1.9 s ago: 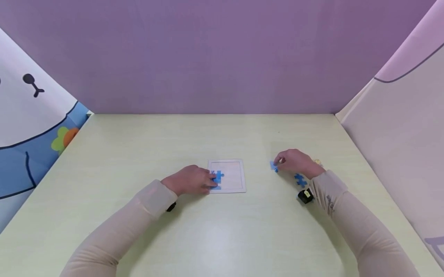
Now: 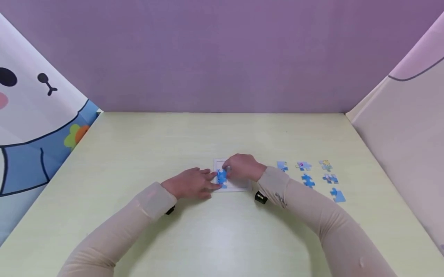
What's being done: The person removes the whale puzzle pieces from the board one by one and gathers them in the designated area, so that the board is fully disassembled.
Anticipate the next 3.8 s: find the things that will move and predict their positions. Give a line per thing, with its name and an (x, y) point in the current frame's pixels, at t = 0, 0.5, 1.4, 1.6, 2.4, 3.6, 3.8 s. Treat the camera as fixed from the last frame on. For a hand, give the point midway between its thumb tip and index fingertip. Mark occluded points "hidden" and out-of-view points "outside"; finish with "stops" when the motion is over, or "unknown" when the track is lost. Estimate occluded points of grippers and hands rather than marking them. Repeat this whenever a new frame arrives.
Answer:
blue edge puzzle piece with white stripe: (222, 175) (221, 176) (224, 176) (227, 174) (243, 166) (269, 172) (276, 174)
left hand: (213, 192) (213, 192) (214, 191) (215, 187) (224, 181) stops
right hand: (223, 173) (223, 173) (226, 172) (229, 170) (243, 164) (270, 169) (276, 171)

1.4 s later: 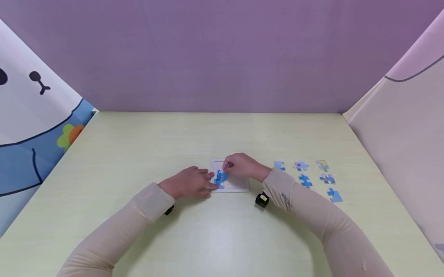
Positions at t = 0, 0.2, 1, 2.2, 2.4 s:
blue edge puzzle piece with white stripe: (221, 176) (225, 174) (240, 167) (267, 172) (274, 175)
left hand: (212, 191) (213, 187) (222, 182) stops
right hand: (223, 172) (226, 171) (241, 164) (268, 169) (273, 171)

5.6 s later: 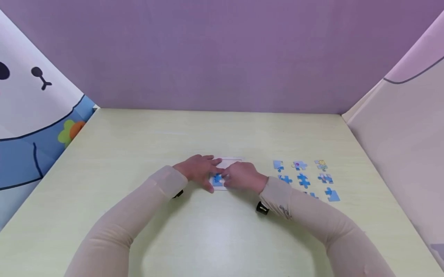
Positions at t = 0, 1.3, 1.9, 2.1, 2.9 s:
blue corner puzzle piece: (217, 181) (217, 181) (219, 180) (218, 181) (233, 179)
right hand: (222, 182) (220, 180) (222, 180) (221, 180) (233, 178)

